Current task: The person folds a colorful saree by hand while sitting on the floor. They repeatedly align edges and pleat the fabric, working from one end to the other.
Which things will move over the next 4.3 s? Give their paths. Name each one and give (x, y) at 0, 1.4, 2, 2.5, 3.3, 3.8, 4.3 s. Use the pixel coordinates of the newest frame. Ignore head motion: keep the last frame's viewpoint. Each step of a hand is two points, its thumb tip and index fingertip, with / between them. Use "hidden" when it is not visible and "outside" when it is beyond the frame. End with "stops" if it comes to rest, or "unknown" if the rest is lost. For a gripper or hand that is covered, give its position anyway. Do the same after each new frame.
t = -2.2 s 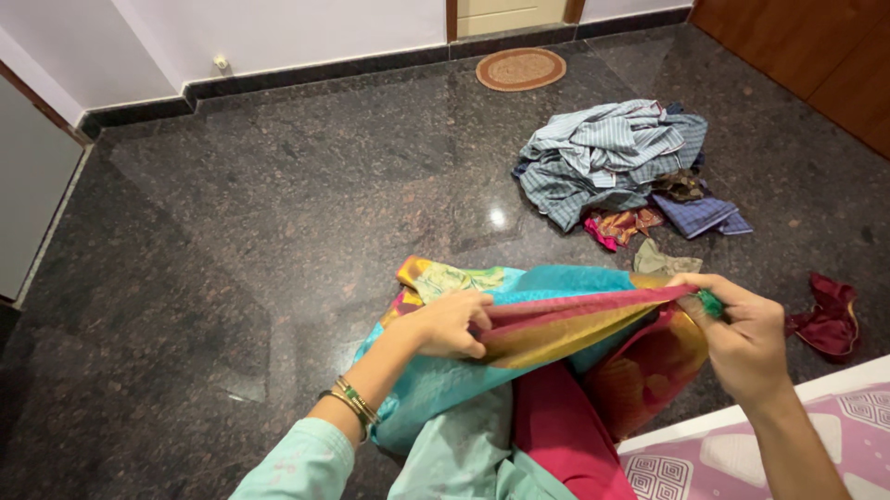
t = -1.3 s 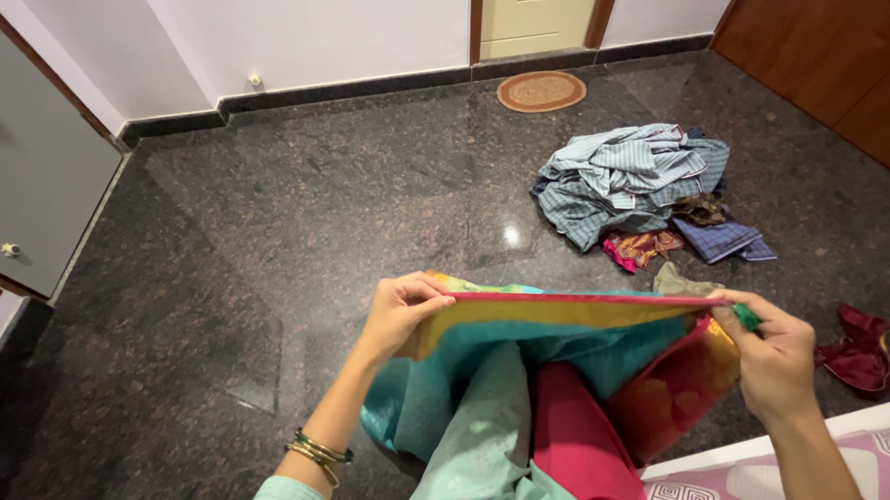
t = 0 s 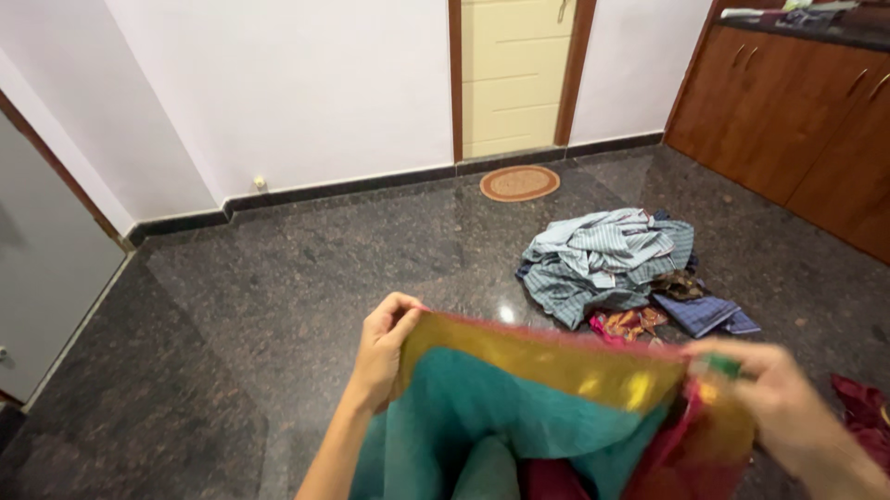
turquoise saree with gold and red border: (535, 403) (556, 433) (578, 442) (581, 436) (560, 432) (506, 400) (570, 351)
left hand: (423, 314)/(430, 317) (457, 416)/(461, 401) (495, 481)/(495, 466) (501, 490)/(495, 473) (454, 424)/(446, 426) (391, 290)/(394, 288) (583, 239)/(578, 241)
right hand: (699, 360)/(680, 354) (689, 359)/(681, 346) (708, 354)/(700, 350) (705, 356)/(696, 351) (703, 370)/(692, 362) (640, 385)/(630, 383) (601, 262)/(582, 222)

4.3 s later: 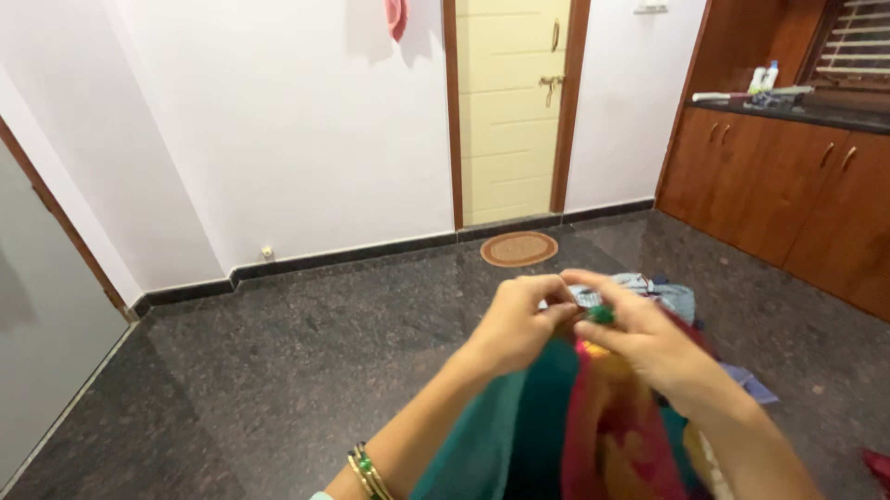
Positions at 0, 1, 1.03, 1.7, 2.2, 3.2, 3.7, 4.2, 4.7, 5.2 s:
turquoise saree with gold and red border: (563, 410) (582, 457) (582, 458) (578, 467) (579, 466) (548, 472) (521, 471) outside (547, 486) (533, 472)
left hand: (570, 302)/(566, 303) (496, 461)/(496, 438) (495, 464)/(497, 439) (497, 471)/(490, 446) (499, 467)/(500, 442) (462, 412)/(450, 415) (433, 389)/(436, 384) (563, 425)/(567, 419) (532, 463)/(520, 434) (417, 440)/(425, 416)
right hand: (589, 323)/(570, 286) (663, 345)/(647, 344) (663, 347)/(648, 345) (671, 357)/(656, 354) (672, 359)/(657, 358) (668, 394)/(650, 390) (650, 442)/(637, 442) (569, 438)/(557, 429) (602, 407)/(594, 404) (648, 394)/(637, 393)

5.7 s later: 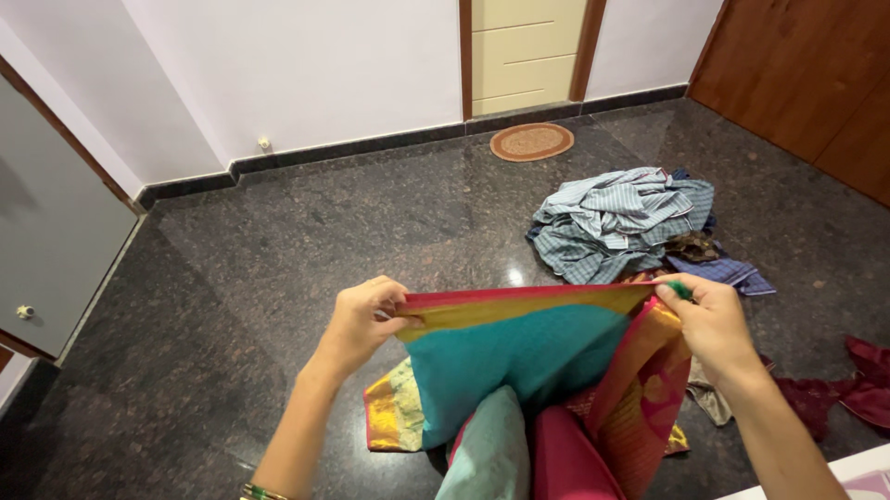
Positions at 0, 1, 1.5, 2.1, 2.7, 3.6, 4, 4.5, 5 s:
turquoise saree with gold and red border: (535, 354) (520, 137) (481, 229) (502, 384) (478, 349) (494, 346) (458, 346) (472, 330) (471, 333)
left hand: (413, 318)/(404, 306) outside (239, 48)/(247, 43) (518, 318)/(515, 315) (529, 346)/(537, 346) (471, 307)/(480, 295) (423, 268)/(434, 258) (381, 319)/(396, 304) (361, 349)/(380, 328)
right hand: (658, 288)/(645, 288) outside (683, 96)/(658, 94) (583, 332)/(583, 338) (537, 349)/(537, 346) (484, 398)/(496, 380) (372, 398)/(373, 402) (420, 355)/(425, 325) (440, 382)/(436, 370)

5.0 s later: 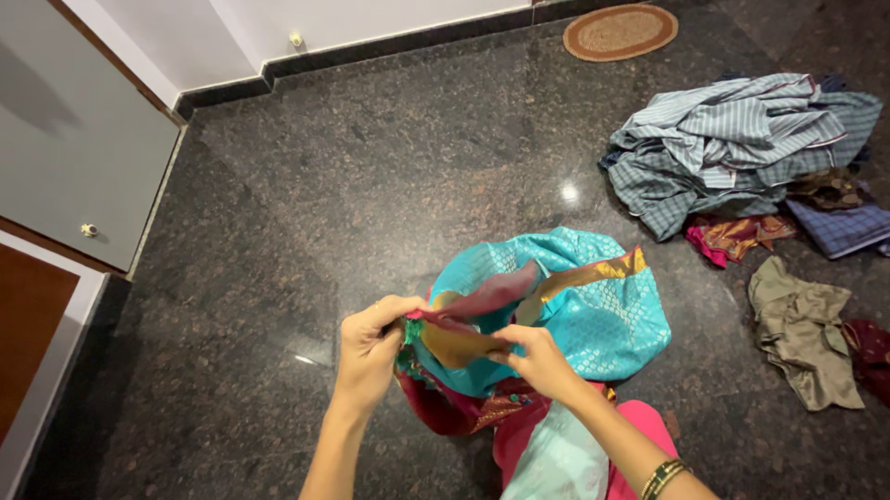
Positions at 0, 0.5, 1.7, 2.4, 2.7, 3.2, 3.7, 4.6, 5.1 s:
turquoise saree with gold and red border: (542, 312) (508, 341) (631, 260) (588, 405) (577, 431) (561, 432) (552, 419) (553, 428) (544, 424)
left hand: (404, 331)/(426, 310) (347, 355)/(363, 336) (127, 49)/(112, 7) (383, 322)/(389, 311) (350, 344)/(350, 331) (351, 355)/(354, 336) (329, 348)/(325, 332) stops
right hand: (497, 358)/(493, 343) (513, 358)/(503, 345) outside outside (620, 494)/(615, 457) (653, 422)/(650, 409) (595, 468)/(605, 445) (636, 413)/(638, 403) (602, 413)/(611, 408)

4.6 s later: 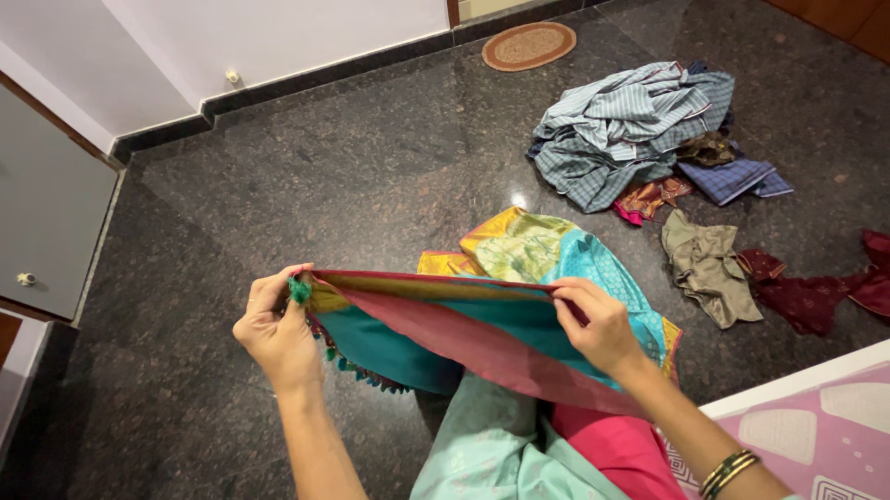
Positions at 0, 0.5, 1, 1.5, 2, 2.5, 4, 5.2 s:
turquoise saree with gold and red border: (494, 317) (487, 317) (485, 325) (487, 329) (491, 318) (489, 322) (524, 309) (519, 312)
left hand: (308, 275)/(302, 265) (304, 278)/(300, 266) (306, 276)/(302, 267) (318, 299)/(317, 283) (323, 316)/(319, 299) (315, 337)/(315, 323) (325, 353)/(326, 333) (330, 361)/(330, 340)
right hand: (559, 304)/(559, 296) (535, 313)/(541, 306) (560, 300)/(560, 293) (570, 279)/(568, 273) (574, 280)/(575, 272) (523, 347)/(522, 335) (370, 362)/(367, 333) (366, 360)/(354, 347)

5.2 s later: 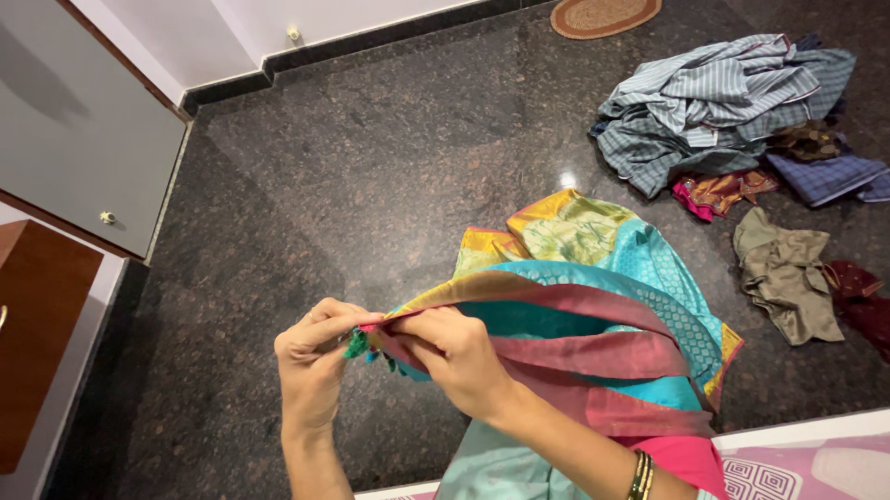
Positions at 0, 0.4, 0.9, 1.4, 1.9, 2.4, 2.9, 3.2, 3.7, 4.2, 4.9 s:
turquoise saree with gold and red border: (577, 312) (579, 308) (579, 306) (572, 313) (559, 307) (538, 305) (589, 300) (545, 316) (542, 319) (530, 322) (526, 317)
left hand: (371, 335)/(373, 314) (375, 337)/(377, 319) (368, 324)/(367, 306) (367, 335)/(367, 315) (365, 325)/(363, 308) (327, 315)/(324, 302) (282, 292)/(275, 288) (297, 271)/(289, 263) (305, 286)/(297, 283) (321, 321)/(318, 307) (324, 314)/(321, 303)
right hand: (407, 340)/(396, 325) (425, 362)/(415, 356) (468, 372)/(460, 358) (442, 364)/(430, 351) (479, 324)/(477, 302) (620, 327)/(618, 312) (718, 350)/(715, 337) (786, 357)/(781, 342) (756, 460)/(724, 437) (545, 277)/(545, 244) (580, 264)/(577, 263)

